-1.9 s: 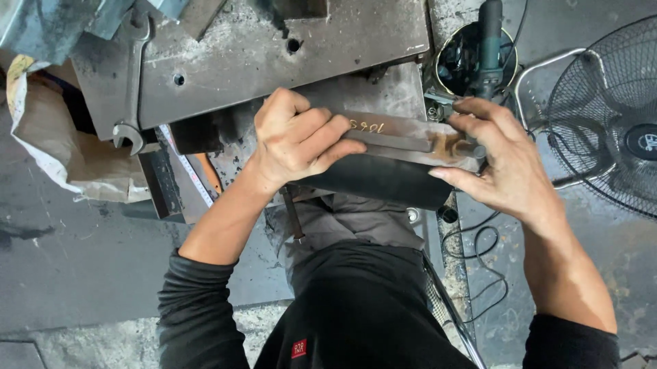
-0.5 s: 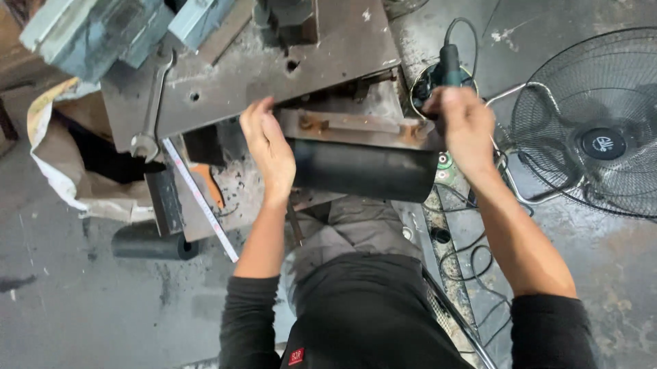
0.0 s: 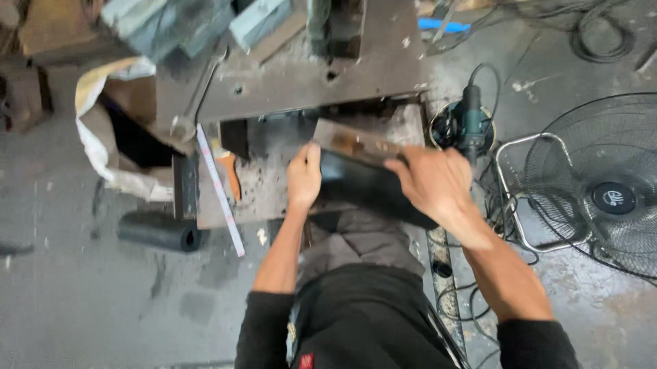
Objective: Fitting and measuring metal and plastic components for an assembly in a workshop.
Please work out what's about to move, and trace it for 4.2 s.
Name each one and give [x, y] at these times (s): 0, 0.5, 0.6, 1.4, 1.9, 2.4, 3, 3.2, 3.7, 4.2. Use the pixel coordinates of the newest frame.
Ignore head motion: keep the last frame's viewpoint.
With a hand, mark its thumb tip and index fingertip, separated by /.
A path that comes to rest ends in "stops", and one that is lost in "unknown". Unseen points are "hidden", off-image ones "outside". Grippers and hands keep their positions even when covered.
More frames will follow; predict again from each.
rusty steel jig plate with handle and pins: [372, 147] [469, 164] [466, 181] [451, 217] [424, 250] [439, 221] [447, 222] [443, 232] [586, 309] [627, 212]
black rubber cylinder with drilled holes: [372, 188] [416, 161] [417, 182] [421, 179] [420, 199] [415, 178] [409, 163] [407, 162] [419, 146] [422, 156]
left hand: [315, 141]/[316, 142] [469, 104]/[447, 85] [465, 119]/[449, 88] [357, 190]/[347, 177] [356, 225]/[345, 201] [445, 205]/[464, 160] [445, 188]/[459, 138] [445, 184]/[456, 135] [448, 159]/[444, 118] [379, 159]/[337, 138]
right hand: [391, 157]/[407, 154] [465, 188]/[460, 205] [467, 185]/[461, 201] [489, 185]/[478, 196] [451, 246]/[428, 257] [444, 219]/[426, 234] [454, 217]/[440, 241] [459, 225]/[446, 250] [613, 303]/[583, 331] [647, 229]/[601, 238]

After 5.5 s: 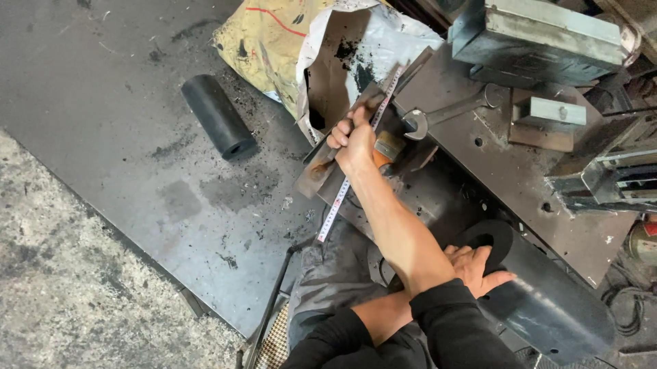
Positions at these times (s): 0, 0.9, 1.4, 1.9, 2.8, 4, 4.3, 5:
rusty steel jig plate with handle and pins: [341, 141] [365, 180] stops
black rubber cylinder with drilled holes: [539, 292] [569, 317] [531, 335] [527, 332] [491, 233] [507, 242] [508, 238] [511, 233]
left hand: [513, 278]/[487, 250] [526, 261]/[500, 258] [506, 270]/[480, 274] [497, 278]/[483, 250] [522, 258]/[523, 222] [518, 241]/[530, 211] [522, 237]/[536, 208] [522, 232]/[533, 203]
right hand: [358, 109]/[351, 119] outside outside/[599, 361] outside [566, 282]/[550, 259] unknown

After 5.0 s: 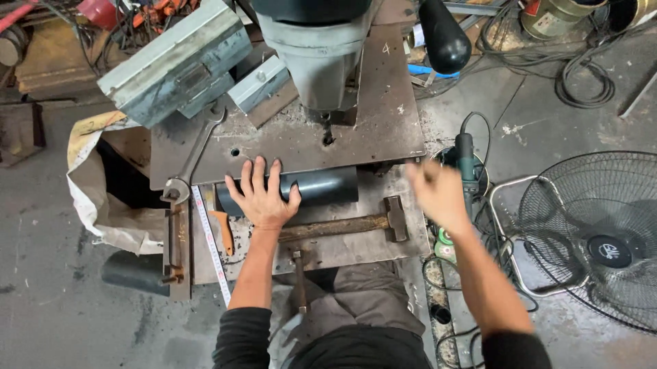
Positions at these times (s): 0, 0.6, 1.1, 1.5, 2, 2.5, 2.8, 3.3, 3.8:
drill press feed handle with black grips: [443, 36] [443, 36] [440, 63] [402, 68] [430, 55] [469, 38] [408, 71] [461, 102] [433, 112]
left hand: [295, 183]/[278, 164] [293, 189]/[276, 169] [295, 189]/[278, 168] [312, 168]/[289, 151] [314, 169]/[294, 151] [315, 169]/[296, 151] [313, 168]/[293, 149] [309, 171]/[291, 153] [310, 184]/[292, 166]
right hand: [408, 170]/[413, 181] [386, 47]/[381, 45] [476, 76]/[444, 52] [401, 75]/[417, 38] unknown

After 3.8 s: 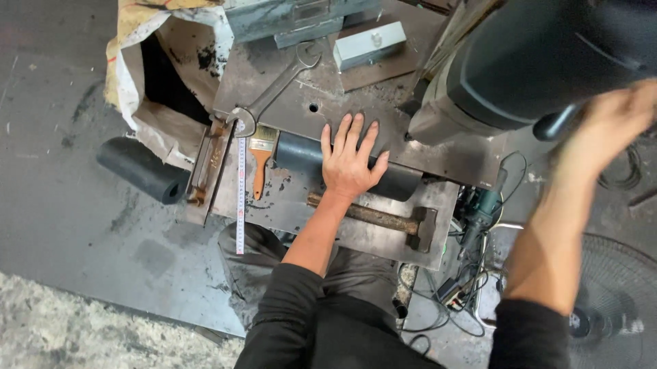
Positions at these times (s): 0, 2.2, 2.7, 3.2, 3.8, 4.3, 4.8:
left hand: [384, 150]/[374, 124] [220, 283]/[200, 278] [314, 265]/[312, 257] [297, 279]/[304, 270] [277, 265]/[281, 258] [278, 262]/[282, 255] [292, 236]/[296, 239]

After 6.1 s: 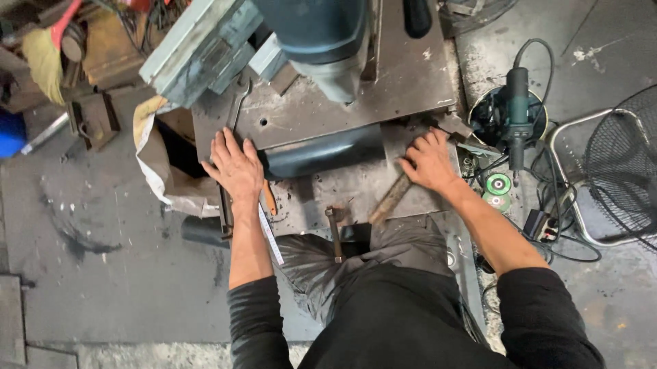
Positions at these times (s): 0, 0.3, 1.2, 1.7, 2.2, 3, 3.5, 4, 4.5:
wooden-handled sledge hammer: [413, 172] [431, 172] [428, 126] [417, 129] stops
large open-end steel wrench: [235, 113] [235, 113] [235, 135] [352, 218] [387, 213] [389, 214] [389, 212] [391, 215] [389, 218]
left hand: [248, 141]/[225, 128] [249, 143]/[227, 131] [247, 159]/[229, 147] [338, 236]/[335, 223] [367, 232]/[365, 219] [373, 229]/[362, 203] [379, 237]/[365, 201] [371, 230]/[369, 217] [382, 238]/[368, 213]
right hand: [397, 165]/[407, 157] [414, 177]/[442, 151] [421, 130]/[444, 101] [398, 209]/[383, 211] [411, 193]/[407, 202] [417, 202]/[410, 205] [409, 201]/[402, 201] [409, 201]/[404, 203] [410, 202]/[399, 200]

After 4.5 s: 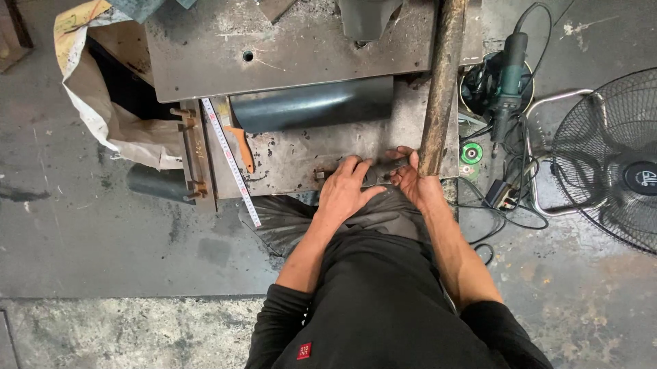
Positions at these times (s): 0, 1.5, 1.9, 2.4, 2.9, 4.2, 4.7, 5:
left hand: [382, 190]/[368, 161] [370, 180]/[364, 149] [364, 179]/[358, 169] [377, 187]/[366, 150] [370, 175]/[362, 161] [378, 183]/[362, 147] [373, 177]/[361, 165] [381, 184]/[364, 159]

